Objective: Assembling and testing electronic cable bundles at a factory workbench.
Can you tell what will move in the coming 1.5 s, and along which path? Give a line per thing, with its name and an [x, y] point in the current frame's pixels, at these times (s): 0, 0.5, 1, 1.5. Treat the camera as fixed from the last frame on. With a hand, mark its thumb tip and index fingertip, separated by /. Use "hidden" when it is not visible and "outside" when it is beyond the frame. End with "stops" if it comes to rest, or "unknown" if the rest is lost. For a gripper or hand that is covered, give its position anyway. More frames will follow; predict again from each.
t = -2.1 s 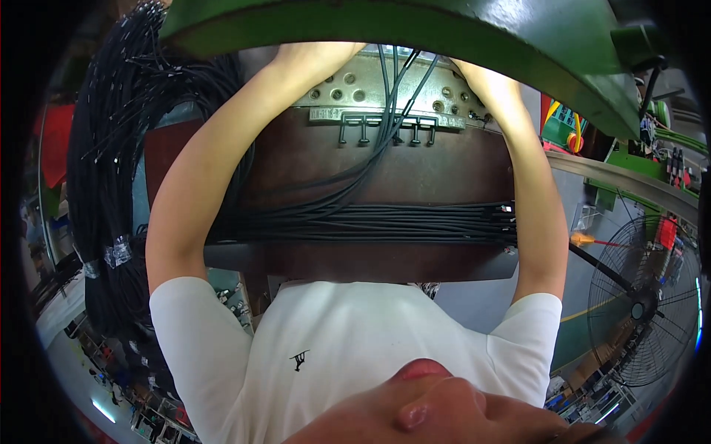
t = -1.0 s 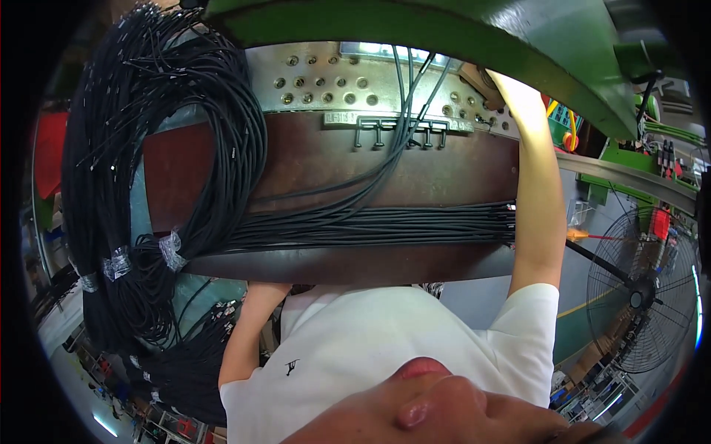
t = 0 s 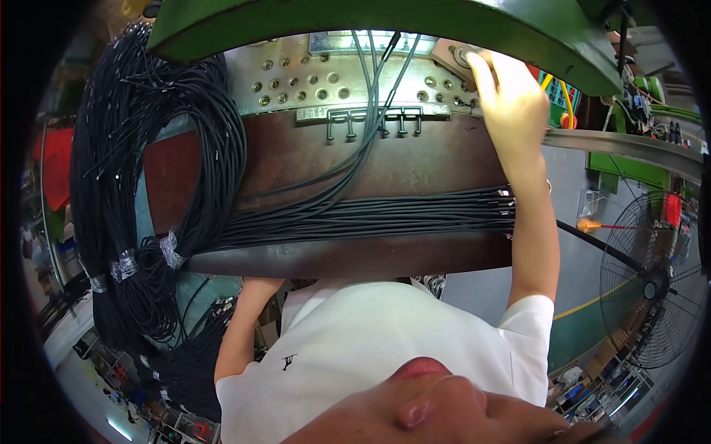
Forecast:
right hand: [469, 62]/[484, 68] [479, 39]/[477, 31] [468, 36]/[468, 31] [468, 41]/[470, 36]

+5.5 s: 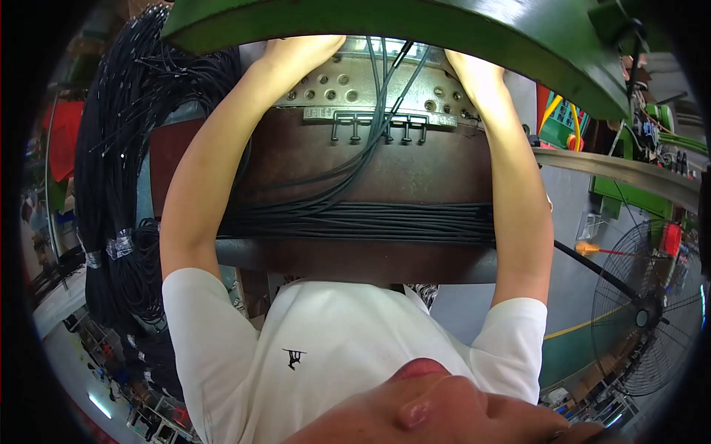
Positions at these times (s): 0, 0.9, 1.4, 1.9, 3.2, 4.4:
metal connector fixture bar: [380, 117] [380, 117] [380, 117] [380, 117] [380, 117] [396, 146]
black plastic molding runner: [379, 129] [379, 129] [379, 129] [379, 129] [379, 129] [409, 144]
left hand: [325, 25]/[319, 19] [370, 52]/[378, 49] [362, 42]/[358, 32] [370, 38]/[367, 28] [288, 241]/[286, 233] [365, 171]/[353, 141]
right hand: [442, 29]/[440, 21] [455, 60]/[455, 60] [445, 56]/[450, 52] [454, 55]/[458, 43] [466, 251]/[471, 245] [426, 144]/[445, 133]

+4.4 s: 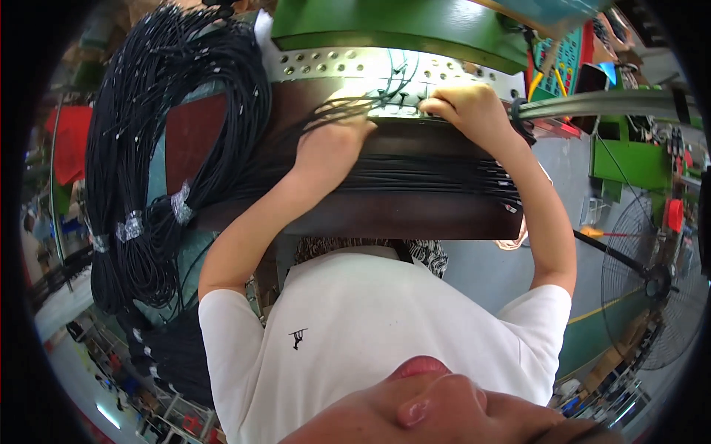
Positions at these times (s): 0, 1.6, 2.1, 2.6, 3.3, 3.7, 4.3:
metal connector fixture bar: [398, 112] [415, 137] [415, 137] [415, 137] [415, 137] [411, 142] [411, 146]
bunch of four black cables: hidden [498, 167] [432, 179] [380, 174] [377, 190] [388, 189] [401, 201]
left hand: [371, 135]/[359, 110] [490, 178]/[473, 188] [427, 195]/[432, 198] [382, 181]/[399, 187] [378, 187]/[396, 204] [379, 188]/[398, 210] [406, 170]/[422, 197]
right hand: [424, 107]/[440, 99] [482, 213]/[483, 202] [426, 178]/[409, 167] [420, 154]/[422, 138] [403, 153]/[397, 144] [413, 146]/[411, 142] [435, 164]/[427, 146]

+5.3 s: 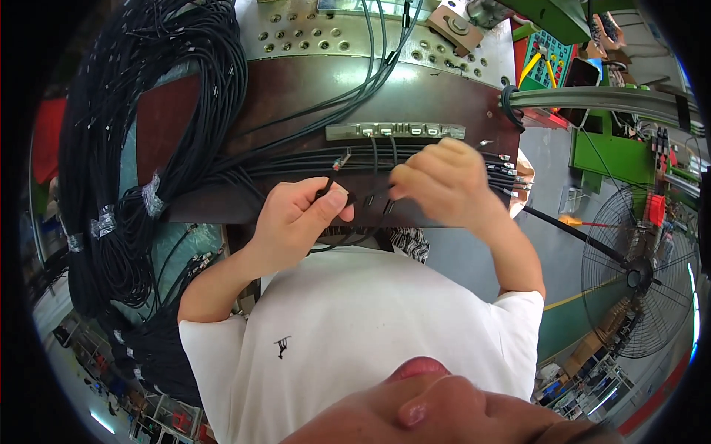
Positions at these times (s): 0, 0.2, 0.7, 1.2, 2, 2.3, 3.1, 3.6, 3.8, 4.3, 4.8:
metal connector fixture bar: hidden hidden hidden hidden hidden hidden hidden [387, 1] [376, 43] [373, 88] [373, 88]
bunch of four black cables: [353, 100] [353, 100] [353, 100] [353, 100] [353, 100] [353, 100] [380, 80] [379, 81] [258, 183] hidden hidden
bunch of four black cables: [369, 205] [371, 199] [392, 200] [396, 181] [401, 174] [398, 191] [399, 193] [399, 193] [399, 193] [388, 205] [386, 202]
left hand: [341, 193]/[344, 215] [331, 200]/[337, 221] [378, 171]/[391, 190] [405, 175]/[406, 206] [436, 205]/[421, 233] [377, 128]/[384, 135] [406, 20]/[419, 36] [394, 31]/[423, 60] [177, 84]/[179, 109] [336, 153]/[334, 129] [353, 146]/[351, 131]
right hand: [393, 190]/[405, 177] [450, 160]/[460, 152] [433, 144]/[430, 135] [427, 139]/[426, 130] [439, 156]/[438, 140] [446, 145]/[447, 138] [455, 61]/[447, 41] [418, 6]/outside [407, 55]/[411, 50] [436, 162]/[447, 166] [441, 149]/[445, 139]

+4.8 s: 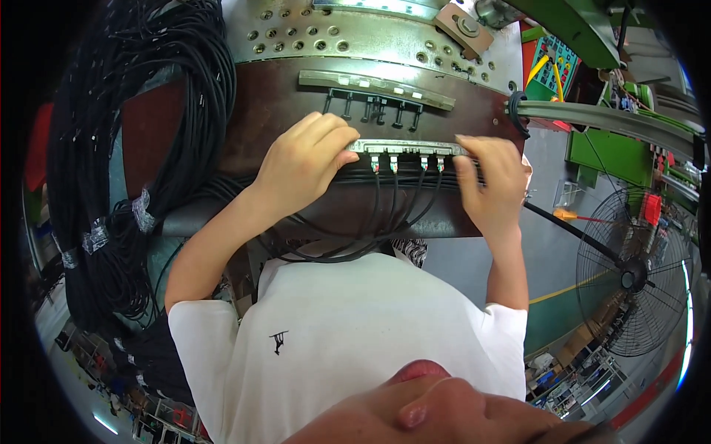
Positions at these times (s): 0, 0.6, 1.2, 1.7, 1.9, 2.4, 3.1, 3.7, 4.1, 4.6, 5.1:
bunch of four black cables: [389, 216] [379, 61] [370, 76] [370, 80] [373, 82] [372, 86] [371, 83] [371, 80] [371, 77] [379, 79] [375, 86]
left hand: [354, 156]/[352, 140] [398, 9]/[414, 43] [360, 4]/outside outside [347, 4]/[346, 1] [339, 3]/outside [347, 3]/outside outside [346, 1]/outside outside unknown
right hand: [446, 159]/[451, 150] [415, 2]/outside [432, 7]/outside [425, 12]/[430, 8] [436, 11]/[442, 3] [434, 13]/[442, 5] [421, 10]/[432, 6] [422, 12]/[433, 4] [417, 9]/[431, 3] [422, 11]/[438, 4] [437, 20]/[444, 15]

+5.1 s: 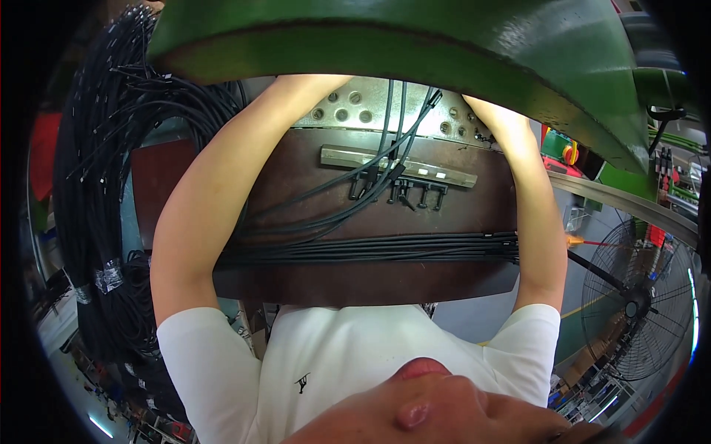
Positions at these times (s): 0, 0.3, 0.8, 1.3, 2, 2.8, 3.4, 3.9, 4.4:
metal connector fixture bar: hidden hidden hidden hidden [325, 191] [500, 192] [521, 228] hidden hidden
bunch of four black cables: [393, 147] [384, 148] [385, 150] [386, 142] [353, 277] [436, 323] [427, 320] [428, 309] [431, 307]
yellow utility knife: hidden hidden hidden hidden hidden [515, 325] [481, 256] [471, 250] [467, 242]
right hand: [457, 72]/[464, 65] [457, 77]/[463, 66] [469, 91]/[472, 69] [467, 66]/[471, 61] [588, 216]/[588, 200] [542, 333]/[529, 309] [478, 256]/[484, 227] [477, 252]/[469, 216] [476, 243]/[465, 215]

